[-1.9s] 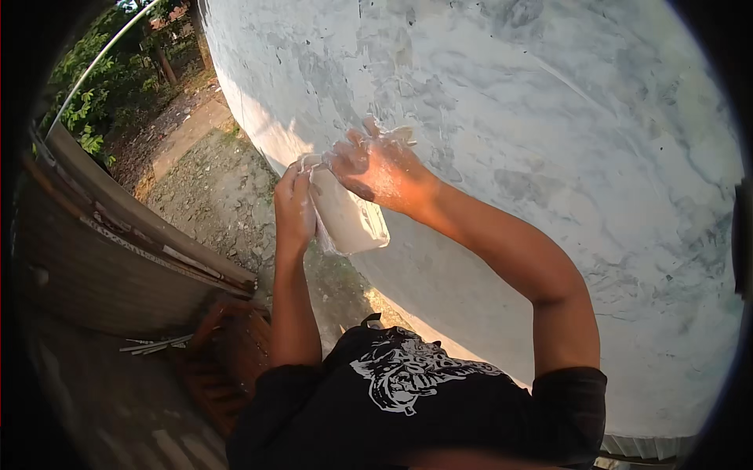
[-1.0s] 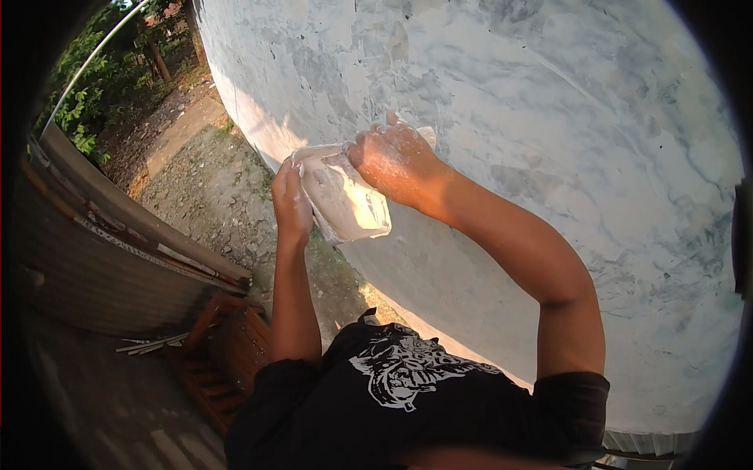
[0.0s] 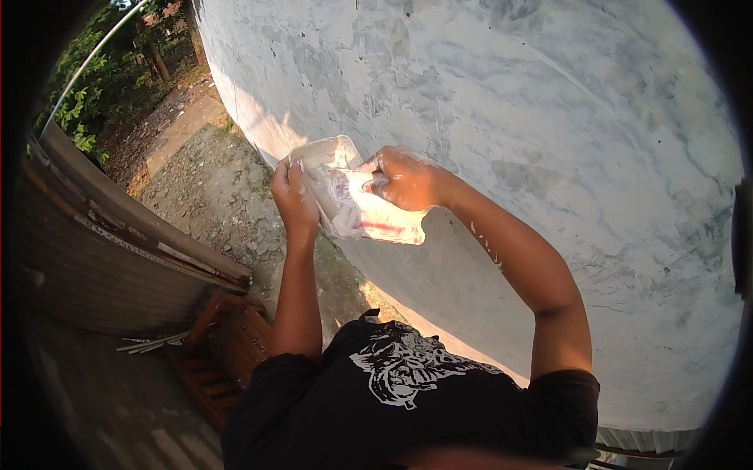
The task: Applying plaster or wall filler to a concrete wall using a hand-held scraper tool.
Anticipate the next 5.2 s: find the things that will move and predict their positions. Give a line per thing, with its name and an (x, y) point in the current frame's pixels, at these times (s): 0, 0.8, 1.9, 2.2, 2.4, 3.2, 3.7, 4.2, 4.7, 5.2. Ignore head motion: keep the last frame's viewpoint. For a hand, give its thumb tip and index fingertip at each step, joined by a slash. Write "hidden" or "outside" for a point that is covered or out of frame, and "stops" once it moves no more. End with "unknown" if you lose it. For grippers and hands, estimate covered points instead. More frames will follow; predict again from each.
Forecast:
rectangular plastic plaster tub: (328, 183) (305, 162) (354, 27) (309, 35) (307, 39) (288, 49) (281, 57) (284, 65) (287, 66) (275, 79)
plaster-coated wide scraper: (374, 206) (405, 167) outside outside hidden hidden outside outside outside outside
left hand: (294, 162)/(305, 159) (248, 149)/(268, 140) (283, 12)/(307, 15) (240, 30)/(265, 29) (239, 35)/(263, 33) (218, 46)/(245, 37) (210, 54)/(239, 43) (216, 64)/(244, 51) (217, 62)/(247, 48) (209, 76)/(237, 60)
right hand: (373, 177)/(374, 169) (408, 150)/(401, 152) outside outside unknown

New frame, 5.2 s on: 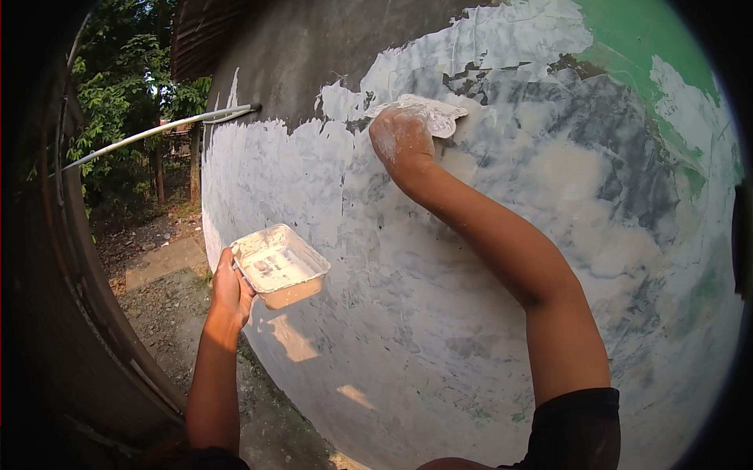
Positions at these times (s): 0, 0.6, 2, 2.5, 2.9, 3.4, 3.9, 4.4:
rectangular plastic plaster tub: (280, 266) (274, 275) (273, 281) (323, 258) (337, 262) (337, 269) (354, 271) (352, 270)
plaster-coated wide scraper: (418, 117) (399, 136) (378, 175) (449, 150) (490, 64) (431, 160) (458, 182) (468, 131)
left hand: (230, 245)/(252, 239) (227, 258)/(250, 251) (232, 266)/(254, 258) (277, 241)/(300, 235) (292, 241)/(315, 237) (295, 249)/(318, 245) (309, 252)/(329, 247) (309, 249)/(329, 243)
right hand: (386, 136)/(390, 133) (375, 165)/(379, 158) (365, 199)/(365, 193) (433, 180)/(430, 157) (467, 72)/(469, 72) (415, 183)/(418, 184) (448, 208)/(449, 193) (448, 145)/(453, 148)

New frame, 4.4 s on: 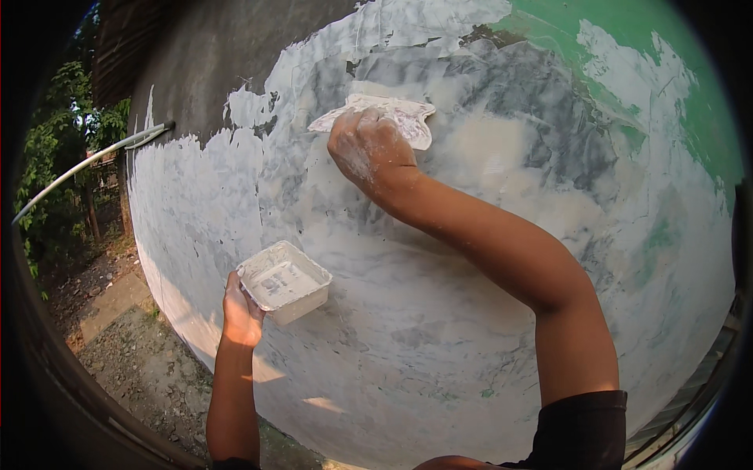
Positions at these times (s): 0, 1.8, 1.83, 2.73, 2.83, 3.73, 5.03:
rectangular plastic plaster tub: (284, 282) (305, 264) stops
plaster-coated wide scraper: (376, 121) (450, 43) (450, 52) (364, 155) (372, 125) (415, 112) (372, 83)
left hand: (237, 270)/(256, 260) (256, 253)/(279, 242) (258, 252)/(281, 240) (251, 245)/(274, 237) (249, 242)/(271, 234) (254, 245)/(278, 235) (255, 250)/(279, 239)
right hand: (357, 139)/(363, 140) (447, 66)/(434, 47) (441, 79)/(430, 58) (343, 164)/(352, 166) (355, 144)/(362, 143) (400, 132)/(401, 121) (348, 106)/(355, 102)

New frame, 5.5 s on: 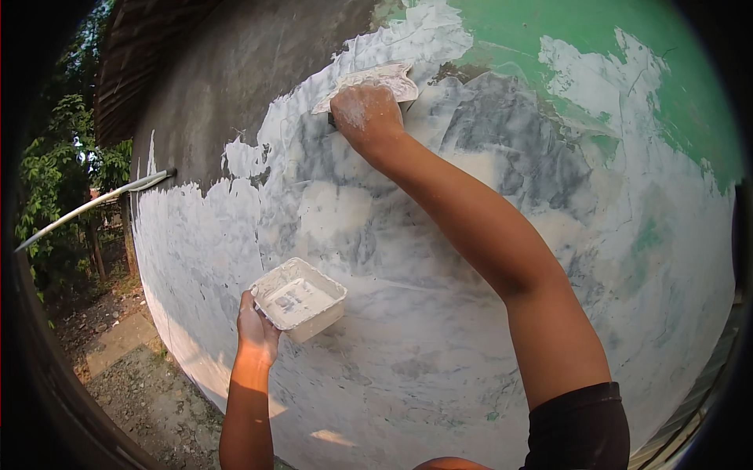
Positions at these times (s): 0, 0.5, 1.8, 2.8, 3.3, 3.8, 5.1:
rectangular plastic plaster tub: (299, 298) (287, 300) (293, 382) (285, 394) (281, 398) (293, 410) (291, 403)
plaster-coated wide scraper: (369, 89) (384, 103) (359, 344) (347, 402) (353, 409) (328, 377) (338, 408)
left hand: (251, 289)/(272, 278) (242, 288)/(263, 277) (243, 372)/(253, 372) (238, 381)/(245, 373) (233, 383)/(240, 376) (265, 383)/(257, 376) (256, 383)/(257, 372)
right hand: (338, 120)/(342, 120) (365, 123)/(369, 125) (372, 343)/(376, 323) (346, 412)/(335, 391) (351, 415)/(345, 399) (340, 378)/(335, 364) (335, 403)/(328, 393)

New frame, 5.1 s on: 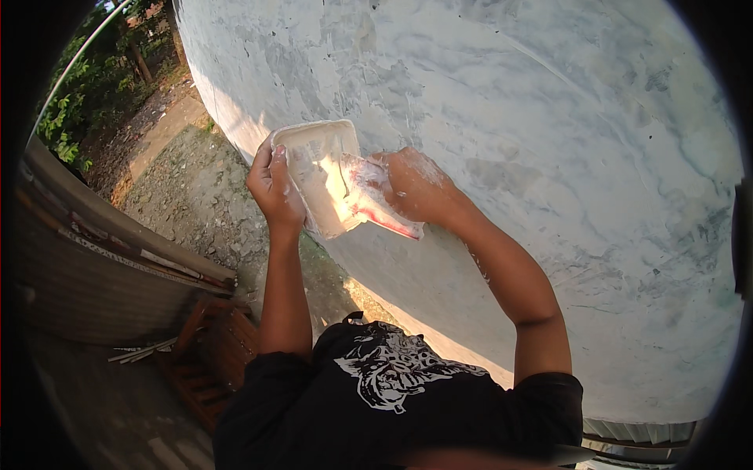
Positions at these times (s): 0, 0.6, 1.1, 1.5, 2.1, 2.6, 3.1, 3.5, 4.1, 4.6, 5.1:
rectangular plastic plaster tub: (320, 177) (308, 171) (297, 166) (314, 143) (380, 34) (379, 23) (357, 29) (347, 38) (333, 39) (342, 38) (350, 30)
plaster-coated wide scraper: (379, 195) (365, 222) (365, 216) (393, 149) hidden hidden hidden hidden hidden hidden hidden
left hand: (279, 148)/(286, 132) (272, 152)/(267, 137) (259, 151)/(253, 139) (264, 125)/(277, 117) outside outside outside (276, 10)/(306, 9) (260, 6)/(291, 5) (272, 7)/(301, 6) outside
right hand: (377, 188)/(373, 173) (346, 200)/(366, 177) (356, 190)/(351, 193) (397, 139)/(383, 111) unknown

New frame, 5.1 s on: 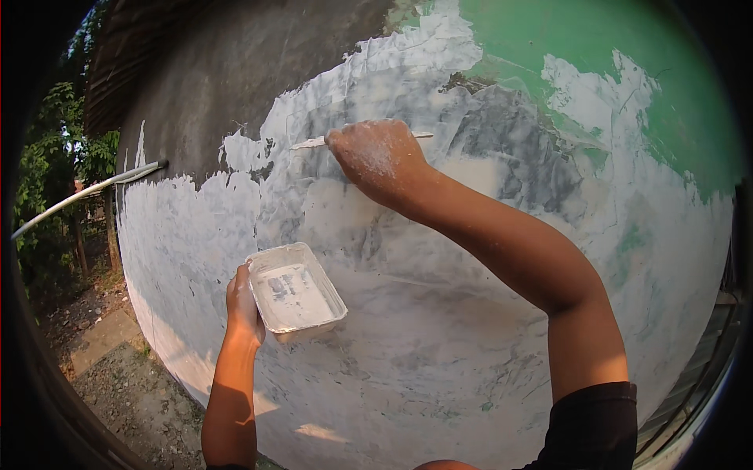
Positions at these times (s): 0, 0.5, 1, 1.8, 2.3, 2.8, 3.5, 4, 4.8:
rectangular plastic plaster tub: (295, 290) (352, 240) (370, 240) (414, 235) (444, 231) (438, 235) (449, 239) stops
plaster-coated wide scraper: (362, 140) (453, 156) (480, 86) (554, 147) (582, 79) (575, 209) (583, 216) (560, 179) (571, 218)
left hand: (253, 262)/(273, 261) (305, 209)/(329, 209) (326, 204)/(348, 205) unknown
right hand: (358, 153)/(360, 154) (441, 166)/(440, 152) (460, 90)/(463, 94) (543, 169)/(534, 136) (574, 78)/(565, 71) (570, 206)/(556, 193) (580, 227)/(568, 202) (558, 193)/(554, 184) (574, 222)/(565, 204)

